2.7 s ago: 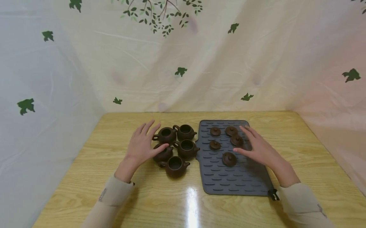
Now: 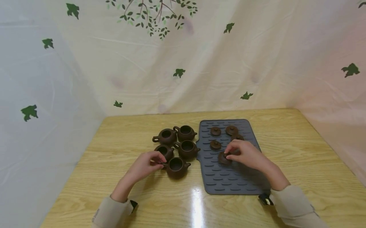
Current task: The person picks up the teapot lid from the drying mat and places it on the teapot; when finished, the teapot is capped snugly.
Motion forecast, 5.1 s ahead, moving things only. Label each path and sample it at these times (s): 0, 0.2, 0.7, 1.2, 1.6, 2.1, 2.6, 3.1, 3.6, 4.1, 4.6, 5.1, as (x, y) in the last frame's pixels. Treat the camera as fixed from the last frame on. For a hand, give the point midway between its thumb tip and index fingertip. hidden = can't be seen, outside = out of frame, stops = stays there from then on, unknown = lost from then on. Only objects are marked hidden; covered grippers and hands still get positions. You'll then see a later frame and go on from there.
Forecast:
brown clay teapot lid: (225, 158) (221, 158) (212, 158) (202, 158) (193, 159) (182, 160) (177, 162) stops
left hand: (165, 164) (165, 164) (165, 166) (165, 166) (165, 166) (165, 166) (165, 166) (165, 166) (165, 165) (162, 160) (159, 155) (157, 151)
right hand: (226, 156) (223, 156) (214, 155) (203, 156) (194, 156) (183, 158) (177, 159) (176, 161) (176, 162) (178, 159) (188, 153) (197, 147)

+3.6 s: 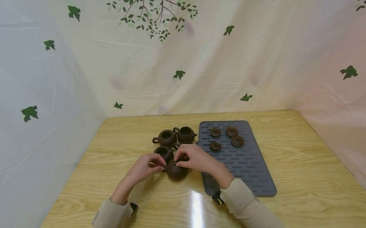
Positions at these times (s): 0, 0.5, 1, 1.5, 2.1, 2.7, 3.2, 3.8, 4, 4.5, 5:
brown clay teapot lid: (216, 146) (216, 146) (216, 146) (216, 146) (216, 146) (216, 146) (214, 146) (213, 145) (210, 144) (201, 144) (191, 145)
left hand: (165, 167) (162, 161) (159, 156) (157, 153) (155, 150) (156, 151) (155, 152) stops
right hand: (176, 163) (178, 160) (188, 154) (197, 148) (207, 144) (215, 142) (217, 144) (215, 143) (212, 143) (203, 143) (193, 143)

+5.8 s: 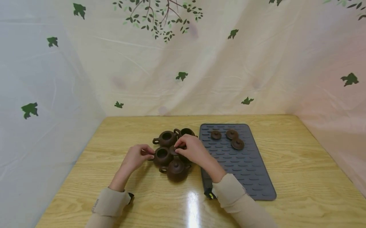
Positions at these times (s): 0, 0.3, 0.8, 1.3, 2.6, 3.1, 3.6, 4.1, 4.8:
brown clay teapot lid: (174, 150) (170, 150) (164, 151) (162, 153) (162, 152) (164, 154) (164, 154) (164, 154) hidden
left hand: (154, 155) (154, 155) (154, 155) (154, 155) (157, 150) (162, 147) (169, 146) (173, 145) (178, 145)
right hand: (175, 149) (171, 149) (166, 150) (162, 150) (164, 149) (172, 143) (185, 138) (200, 135) (225, 134)

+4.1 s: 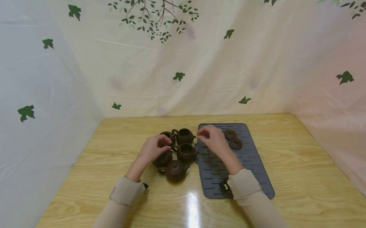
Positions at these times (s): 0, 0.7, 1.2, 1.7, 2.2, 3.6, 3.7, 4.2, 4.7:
brown clay teapot lid: (236, 144) (236, 144) (236, 144) (236, 144) (235, 143) (216, 141) (213, 141) (203, 141) (193, 142)
right hand: (198, 136) (223, 134) (233, 135) (237, 138) (237, 140) (217, 140) (215, 140) (204, 139) (194, 140)

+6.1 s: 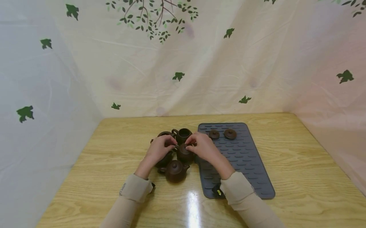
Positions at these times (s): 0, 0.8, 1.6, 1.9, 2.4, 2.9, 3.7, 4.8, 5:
brown clay teapot lid: (214, 134) (214, 134) (214, 134) (214, 134) (213, 134) (213, 134) (204, 130) (165, 133) (163, 135)
left hand: (176, 145) (173, 141) (165, 139) (163, 139) (160, 138) (158, 139) stops
right hand: (186, 147) (191, 142) (207, 133) (212, 131) (214, 132) (215, 132) (203, 128) (166, 130) (164, 133)

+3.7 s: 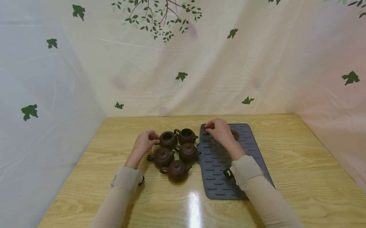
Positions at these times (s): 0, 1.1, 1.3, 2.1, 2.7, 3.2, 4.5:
brown clay teapot lid: (206, 130) (167, 133) (166, 135) (168, 137) (168, 137) (168, 137) hidden
brown clay teapot lid: (235, 135) (235, 135) (235, 135) (235, 135) (235, 135) hidden (228, 133)
left hand: (159, 140) (159, 140) (159, 140) (159, 140) (168, 130) (176, 130) (178, 131)
right hand: (206, 129) (169, 130) (167, 133) (169, 132) (191, 125) (218, 123) (229, 130)

